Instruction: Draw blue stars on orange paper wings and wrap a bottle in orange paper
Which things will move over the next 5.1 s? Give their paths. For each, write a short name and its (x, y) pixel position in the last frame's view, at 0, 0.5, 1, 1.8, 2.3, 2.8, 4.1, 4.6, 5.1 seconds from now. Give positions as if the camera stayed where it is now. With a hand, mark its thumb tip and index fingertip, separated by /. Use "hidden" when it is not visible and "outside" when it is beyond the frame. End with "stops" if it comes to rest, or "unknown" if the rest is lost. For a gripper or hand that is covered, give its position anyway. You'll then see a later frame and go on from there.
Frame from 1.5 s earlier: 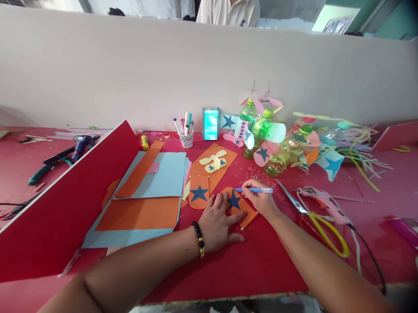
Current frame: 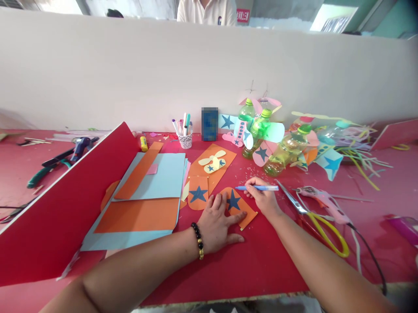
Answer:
blue marker pen: (259, 188) (259, 193) (258, 214) (256, 188) (261, 186) (260, 185) (250, 190) stops
orange paper wing with blue star: (238, 206) (235, 205) (234, 203) (240, 196) (238, 196) (232, 198) (224, 192) stops
left hand: (246, 241)/(246, 212) (246, 239)/(244, 207) (245, 235)/(241, 204) (256, 267)/(255, 226) (256, 267)/(255, 225) (257, 275)/(256, 228) (255, 264)/(250, 218) stops
right hand: (247, 185)/(247, 189) (246, 190)/(244, 191) (251, 220)/(247, 208) (248, 188)/(247, 183) (251, 185)/(252, 182) (248, 185)/(251, 180) (241, 190)/(240, 185) stops

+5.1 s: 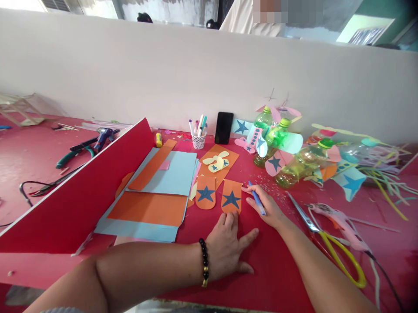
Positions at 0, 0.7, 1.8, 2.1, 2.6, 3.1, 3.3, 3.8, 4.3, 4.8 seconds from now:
orange paper wing with blue star: (232, 197) (232, 197) (232, 197) (232, 197) (232, 197) (232, 197) (232, 197) (235, 205) stops
orange paper wing with blue star: (206, 192) (206, 192) (206, 192) (206, 192) (211, 195) (212, 195) (212, 197) (215, 203) (216, 207) (216, 207)
pale yellow paper strip: (193, 191) (193, 191) (193, 191) (193, 191) (193, 191) (193, 191) (193, 191) (193, 191) (199, 187) (202, 185)
left hand: (258, 275)/(258, 229) (257, 275)/(258, 228) (257, 269)/(256, 224) (235, 242)/(231, 209) (235, 246)/(229, 213) (236, 242)/(227, 212) (236, 244)/(228, 214) (239, 254)/(230, 221) (200, 192)/(196, 187) (201, 188)/(197, 181)
right hand: (249, 200)/(248, 193) (249, 200)/(248, 194) (251, 197)/(250, 192) (250, 197)/(249, 193) (249, 198)/(248, 193) (248, 198)/(248, 193) (248, 198)/(248, 193) (251, 196)/(251, 191) (255, 191)/(256, 188) (255, 191)/(256, 188)

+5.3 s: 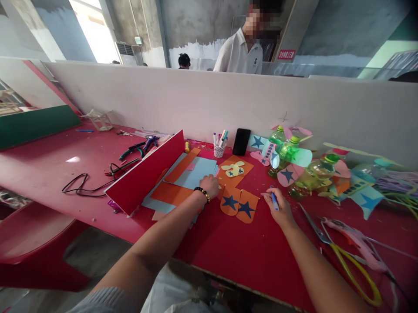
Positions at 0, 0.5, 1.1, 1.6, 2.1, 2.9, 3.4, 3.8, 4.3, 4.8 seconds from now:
blue marker pen: (274, 201) (274, 199) (262, 198) (264, 213) (279, 211) (286, 216) (279, 216) (279, 215) (279, 213) (283, 210)
pale yellow paper strip: (219, 186) (216, 183) (233, 200) (241, 214) (259, 212) (263, 211) (264, 211) (263, 211) (264, 213) (266, 209)
left hand: (220, 188)/(217, 183) (220, 179)/(218, 178) (241, 202)/(234, 201) (240, 211)/(238, 211) (258, 233)/(260, 227) (278, 261)/(272, 229) stops
right hand: (266, 196)/(267, 194) (266, 196)/(268, 194) (248, 197)/(255, 191) (254, 209)/(259, 204) (269, 210)/(273, 204) (275, 215)/(277, 211) (273, 219)/(272, 210) (273, 218)/(271, 209) (273, 215)/(273, 207) (277, 212)/(279, 204)

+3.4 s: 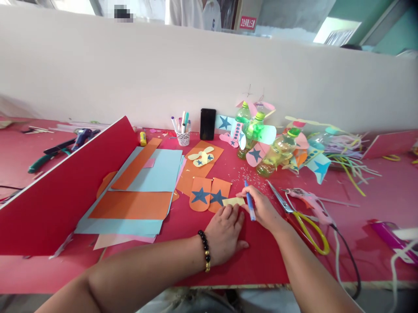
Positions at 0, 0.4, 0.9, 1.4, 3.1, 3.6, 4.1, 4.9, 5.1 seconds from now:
blue marker pen: (250, 201) (249, 199) (250, 197) (253, 193) stops
left hand: (252, 247)/(244, 213) (252, 247)/(244, 212) (251, 246)/(244, 213) (252, 247)/(244, 214) (173, 193)/(172, 176) (165, 186)/(170, 172) (148, 177)/(144, 179) (149, 179)/(144, 186) (150, 180)/(145, 186)
right hand: (244, 205)/(243, 196) (245, 204)/(242, 195) (244, 200)/(243, 193) (247, 196)/(249, 188) stops

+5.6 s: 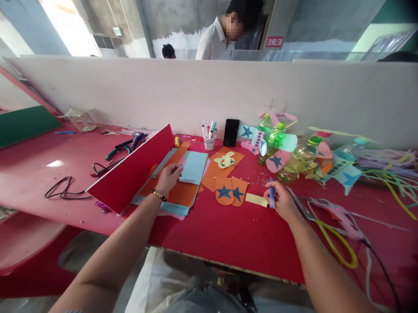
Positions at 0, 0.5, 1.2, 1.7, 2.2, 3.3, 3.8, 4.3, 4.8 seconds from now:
blue marker pen: (272, 194) (269, 195) (283, 197) stops
left hand: (187, 168)/(184, 173) (264, 226)/(259, 211) (267, 229)/(261, 205) stops
right hand: (266, 198)/(267, 188) (261, 196)/(264, 190) (269, 194)/(272, 197) (267, 196)/(270, 200) stops

